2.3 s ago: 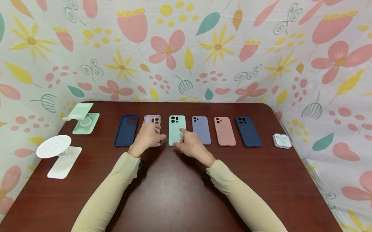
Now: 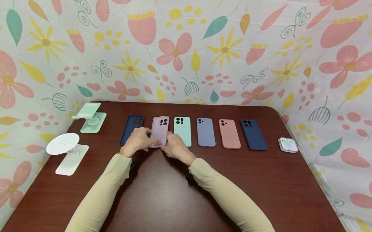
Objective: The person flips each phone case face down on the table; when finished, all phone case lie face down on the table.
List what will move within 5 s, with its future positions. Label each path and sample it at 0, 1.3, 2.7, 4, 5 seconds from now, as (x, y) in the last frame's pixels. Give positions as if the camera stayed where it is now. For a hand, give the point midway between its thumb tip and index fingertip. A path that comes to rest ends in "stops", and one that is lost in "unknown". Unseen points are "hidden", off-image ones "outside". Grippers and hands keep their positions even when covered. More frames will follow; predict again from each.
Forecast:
left hand: (162, 137) (167, 135) (156, 132) (157, 140) (132, 135)
right hand: (170, 143) (167, 135) (164, 145) (169, 145) (147, 141)

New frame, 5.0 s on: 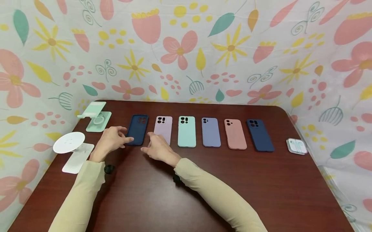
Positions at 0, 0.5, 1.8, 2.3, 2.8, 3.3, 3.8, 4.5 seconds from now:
right hand: (151, 140) (144, 144) (148, 140) (145, 136) (144, 135) stops

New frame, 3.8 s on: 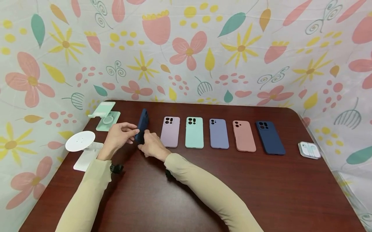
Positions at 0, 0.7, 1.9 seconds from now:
left hand: (144, 130) (138, 132) (140, 136)

